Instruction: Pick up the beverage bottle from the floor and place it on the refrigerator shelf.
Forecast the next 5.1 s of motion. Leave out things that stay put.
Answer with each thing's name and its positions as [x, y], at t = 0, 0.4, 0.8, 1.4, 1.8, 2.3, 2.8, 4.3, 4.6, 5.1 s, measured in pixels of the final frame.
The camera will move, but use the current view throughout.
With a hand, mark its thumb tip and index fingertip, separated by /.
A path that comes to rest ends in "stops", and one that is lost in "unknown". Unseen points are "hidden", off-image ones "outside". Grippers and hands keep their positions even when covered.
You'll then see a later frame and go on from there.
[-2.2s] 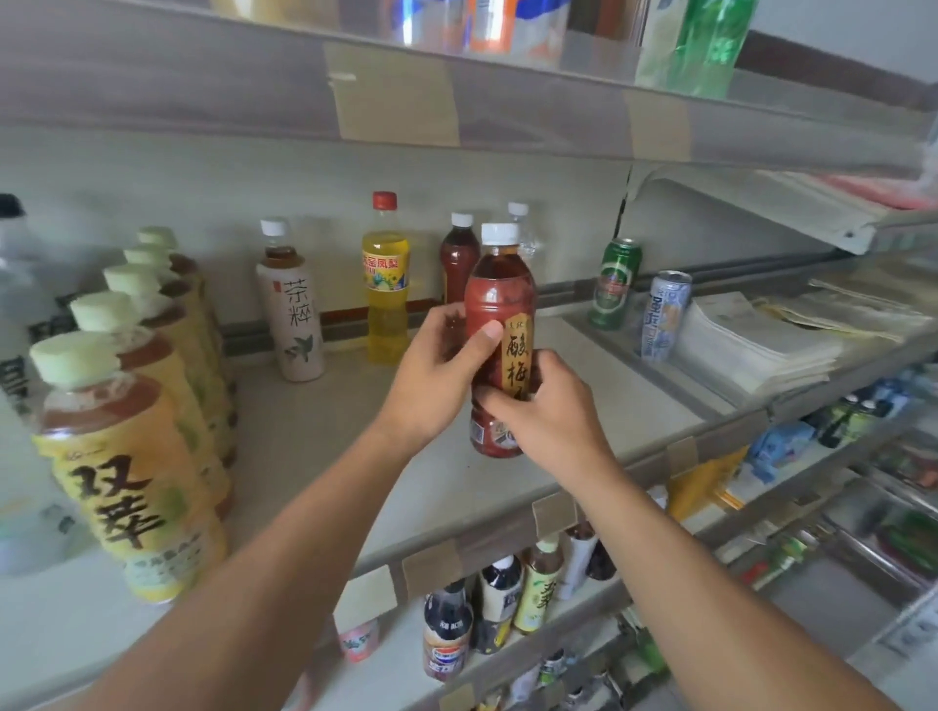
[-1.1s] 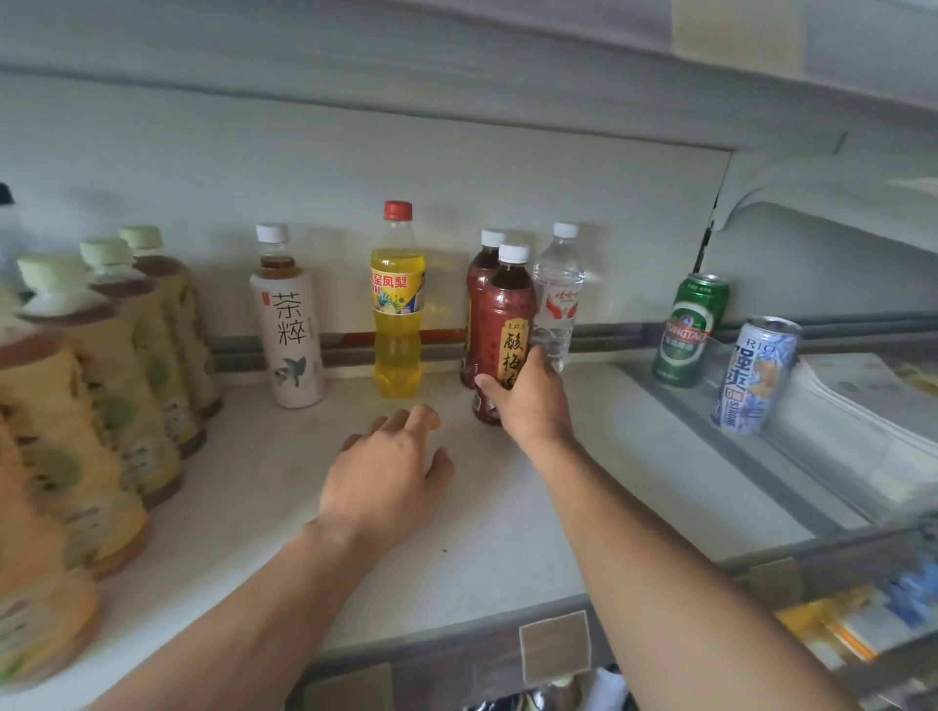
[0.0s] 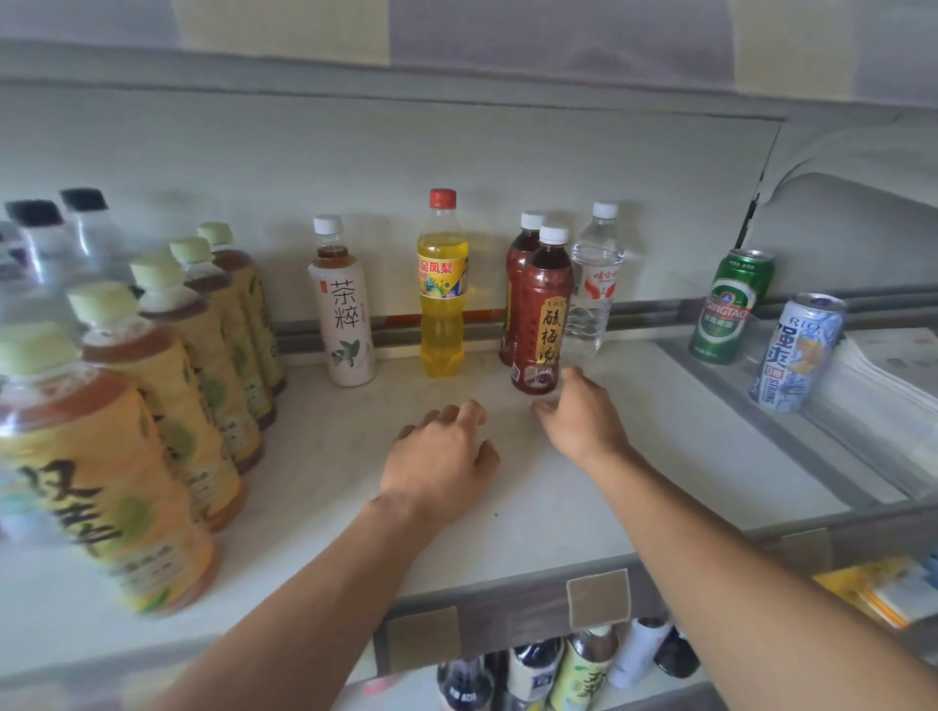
clear water bottle with red and white label: outside outside outside outside outside outside outside outside outside [752, 522]
left hand: [487, 436]/[481, 406] [523, 469]/[514, 438] [537, 666]/[537, 652] outside outside outside outside outside outside [846, 579]/[720, 493]
right hand: [534, 397]/[556, 386] [550, 466]/[559, 444] outside/[658, 685] outside outside outside outside outside outside [671, 615]/[744, 551]

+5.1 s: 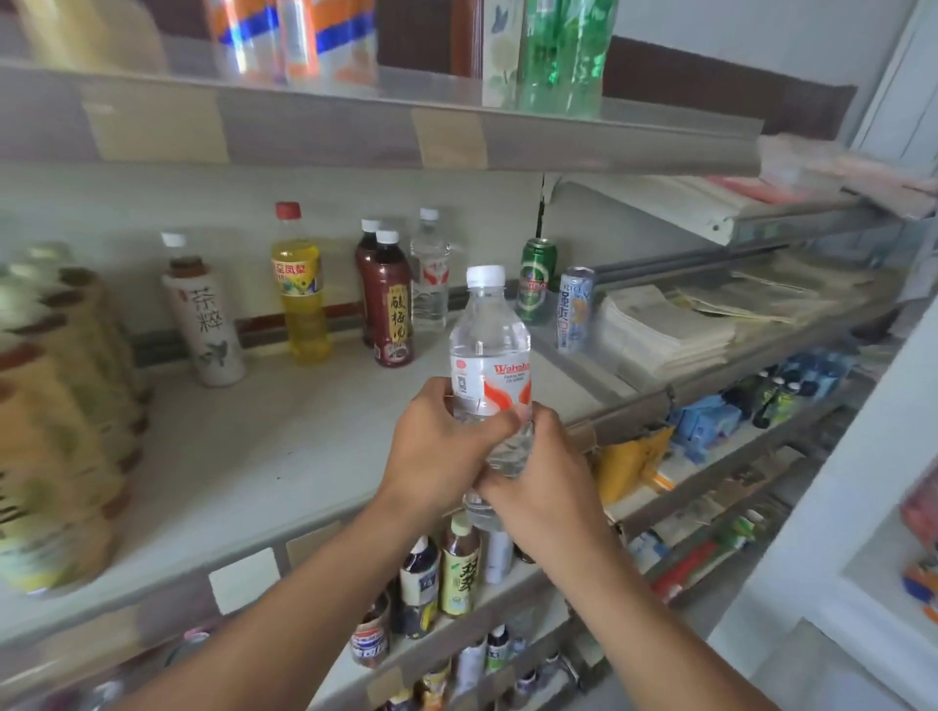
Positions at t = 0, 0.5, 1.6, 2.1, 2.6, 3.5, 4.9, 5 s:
clear water bottle with red and white label: [490, 393] [495, 332] [451, 286] stops
left hand: [531, 409]/[489, 389] [438, 346]/[424, 340] [434, 355]/[422, 342] [439, 356]/[427, 341] [436, 362]/[425, 347] [474, 432]/[469, 412] outside outside
right hand: [464, 462]/[502, 418] [474, 373]/[502, 355] [434, 321]/[467, 305] [432, 318]/[459, 303] [442, 345]/[464, 323] [498, 439]/[501, 415] outside outside

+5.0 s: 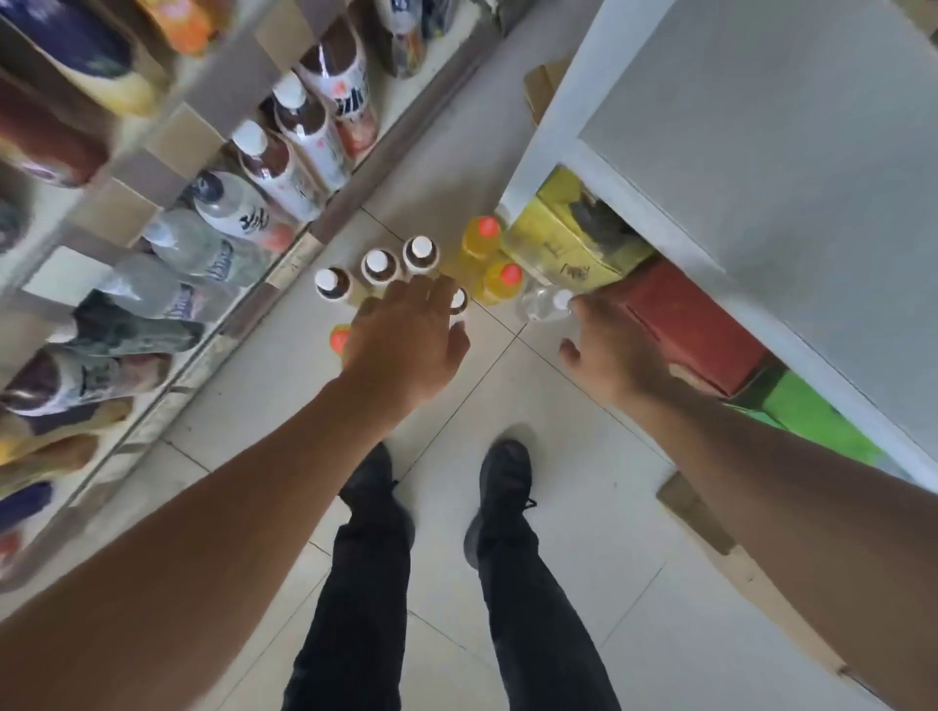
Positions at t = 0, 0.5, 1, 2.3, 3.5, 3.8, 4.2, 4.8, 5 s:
clear water bottle with red and white label: [545, 303] [541, 304] [549, 322] hidden hidden hidden hidden hidden hidden
left hand: [459, 318]/[446, 283] [470, 333]/[461, 311] [467, 345]/[460, 320] unknown
right hand: [565, 339]/[575, 306] [557, 322]/[558, 288] [573, 324]/[571, 312] unknown

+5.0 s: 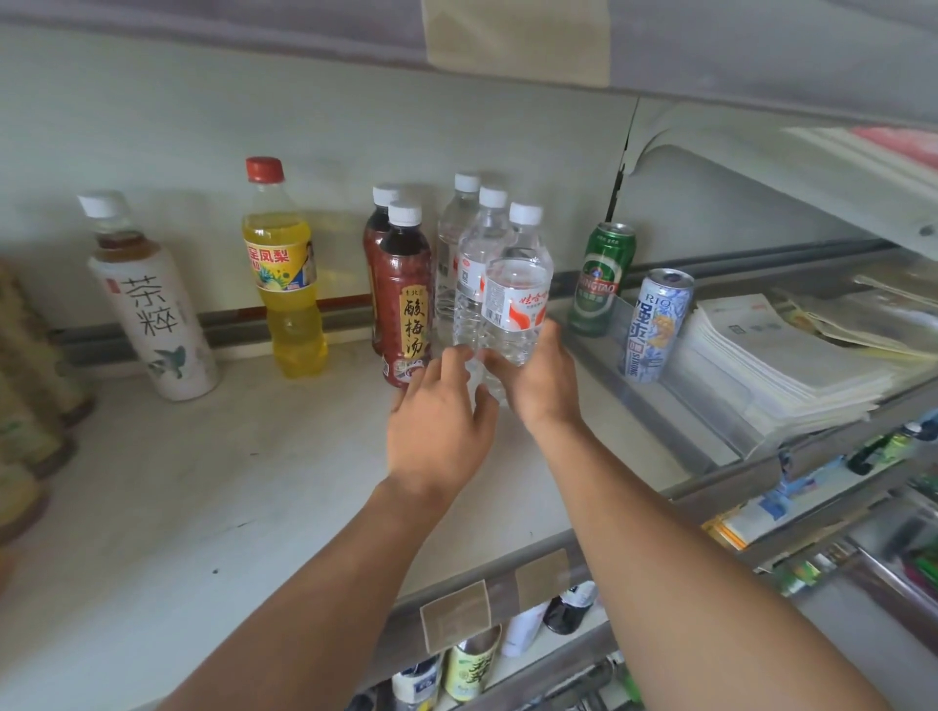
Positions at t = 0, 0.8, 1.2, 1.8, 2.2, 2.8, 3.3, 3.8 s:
left hand: [479, 388]/[466, 358] [481, 399]/[471, 369] [497, 411]/[484, 374] [495, 596]/[485, 531] outside outside outside outside
right hand: [480, 348]/[522, 327] [478, 368]/[522, 342] [526, 395]/[550, 383] [529, 613]/[546, 546] outside outside outside outside

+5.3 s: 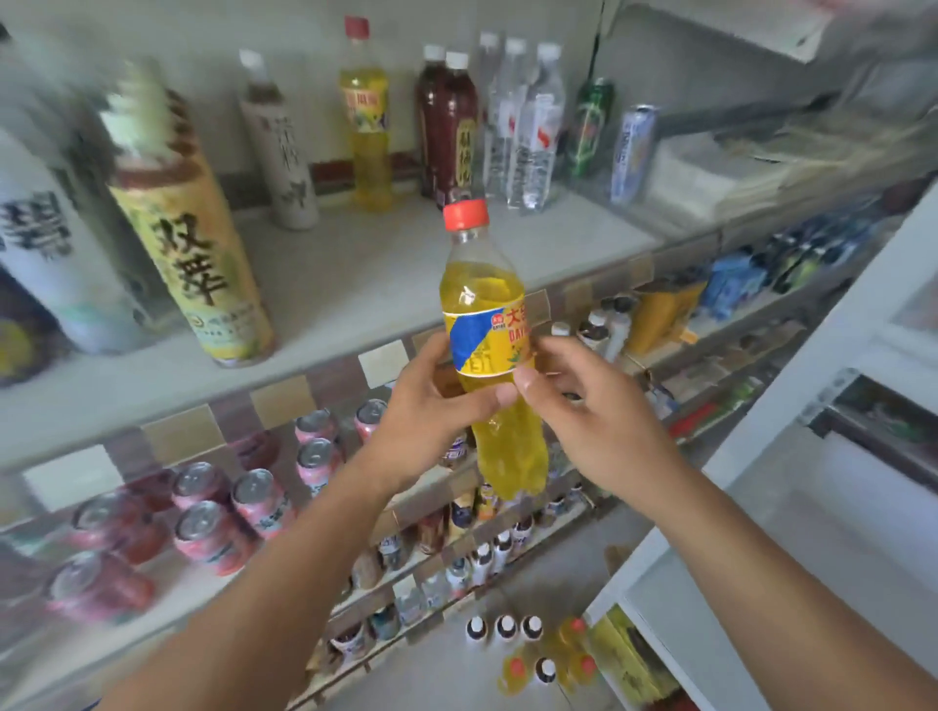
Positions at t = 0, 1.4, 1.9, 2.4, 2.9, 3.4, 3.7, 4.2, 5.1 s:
yellow soda bottle with red cap: [491, 352] [450, 152] [401, 146] [387, 136] stops
left hand: [515, 397]/[494, 350] [382, 218]/[374, 209] [371, 200]/[359, 191] [371, 213]/[362, 198] [377, 215]/[368, 201] stops
right hand: [514, 378]/[515, 351] [435, 201]/[459, 186] [384, 194]/[413, 179] [377, 177]/[408, 163] stops

